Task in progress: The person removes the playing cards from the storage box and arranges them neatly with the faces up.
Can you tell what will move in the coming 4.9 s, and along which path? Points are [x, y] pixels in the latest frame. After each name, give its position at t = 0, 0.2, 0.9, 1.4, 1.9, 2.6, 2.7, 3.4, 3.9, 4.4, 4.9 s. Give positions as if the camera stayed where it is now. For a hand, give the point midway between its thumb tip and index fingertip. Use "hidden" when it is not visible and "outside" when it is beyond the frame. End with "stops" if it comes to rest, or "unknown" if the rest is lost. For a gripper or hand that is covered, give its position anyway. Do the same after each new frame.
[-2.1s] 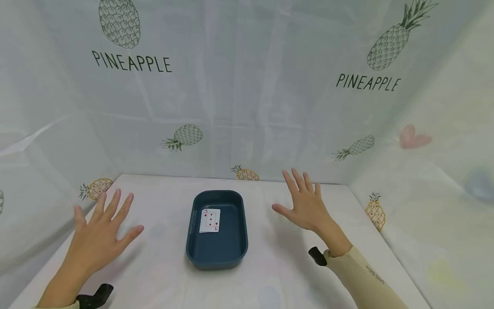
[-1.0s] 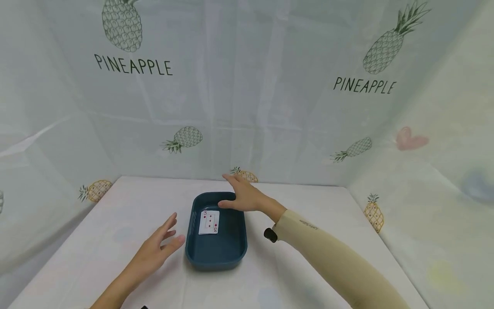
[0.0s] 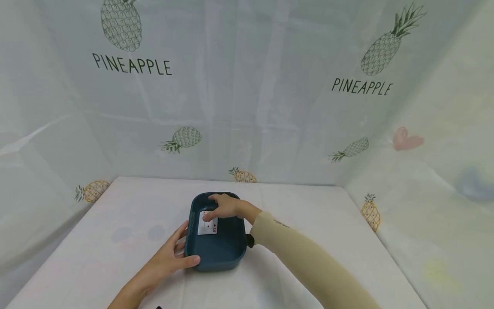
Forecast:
red diamonds number card: [208, 223] [208, 223] [207, 223] [208, 222] [208, 223] [209, 218] [210, 216] [230, 204] [253, 204] [263, 217] [263, 219]
right hand: [205, 210] [206, 215] [206, 225] [206, 225] [205, 225] [207, 221] [208, 220] [227, 207] [252, 207] [262, 220] [263, 222]

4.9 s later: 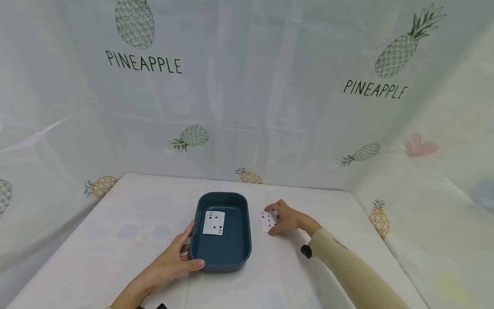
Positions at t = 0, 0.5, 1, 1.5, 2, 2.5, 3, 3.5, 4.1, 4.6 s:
right hand: [268, 224] [268, 224] [268, 224] [266, 224] [267, 223] [254, 205] [222, 212] [214, 218] [213, 223] [213, 225]

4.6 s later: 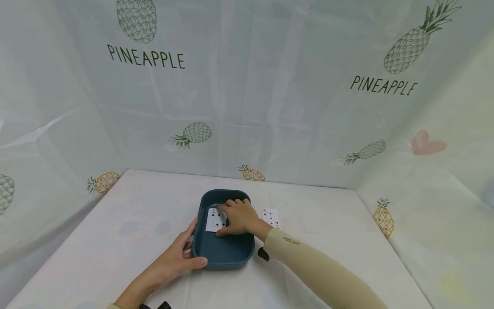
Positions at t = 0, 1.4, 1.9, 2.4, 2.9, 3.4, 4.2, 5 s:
two of spades card: [216, 220] [218, 220] [222, 222] [223, 219] [223, 215] [243, 208] [286, 213] [288, 220]
right hand: [216, 223] [218, 225] [222, 226] [223, 223] [223, 218] [243, 211] [286, 217] [290, 222]

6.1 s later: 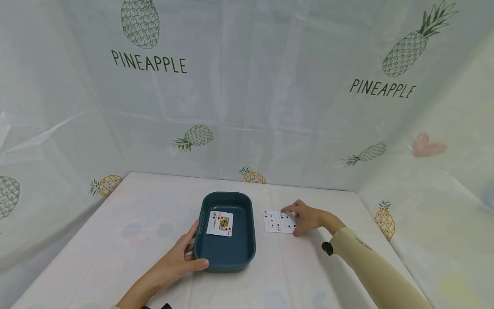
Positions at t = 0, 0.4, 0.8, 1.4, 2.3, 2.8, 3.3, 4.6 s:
right hand: [290, 226] [290, 226] [290, 226] [287, 219] [227, 210] [218, 219] [218, 225] [221, 224]

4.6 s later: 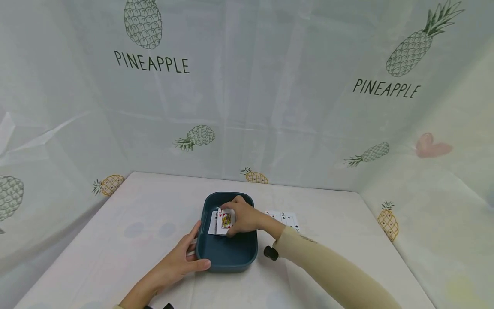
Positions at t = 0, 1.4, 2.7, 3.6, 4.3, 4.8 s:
jack of hearts card: [226, 221] [280, 218] [308, 223] stops
right hand: [223, 224] [279, 221] [309, 226] stops

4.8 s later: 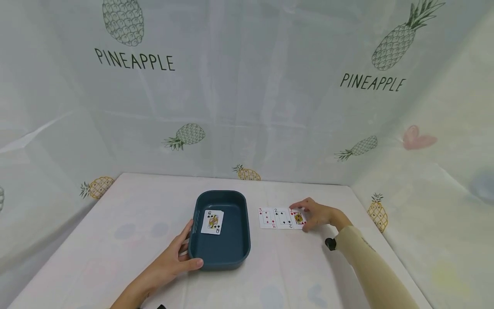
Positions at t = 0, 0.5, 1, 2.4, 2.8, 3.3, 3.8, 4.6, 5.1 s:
right hand: [300, 222] [300, 222] [299, 222] [263, 193] [228, 203] [213, 217] [211, 220] stops

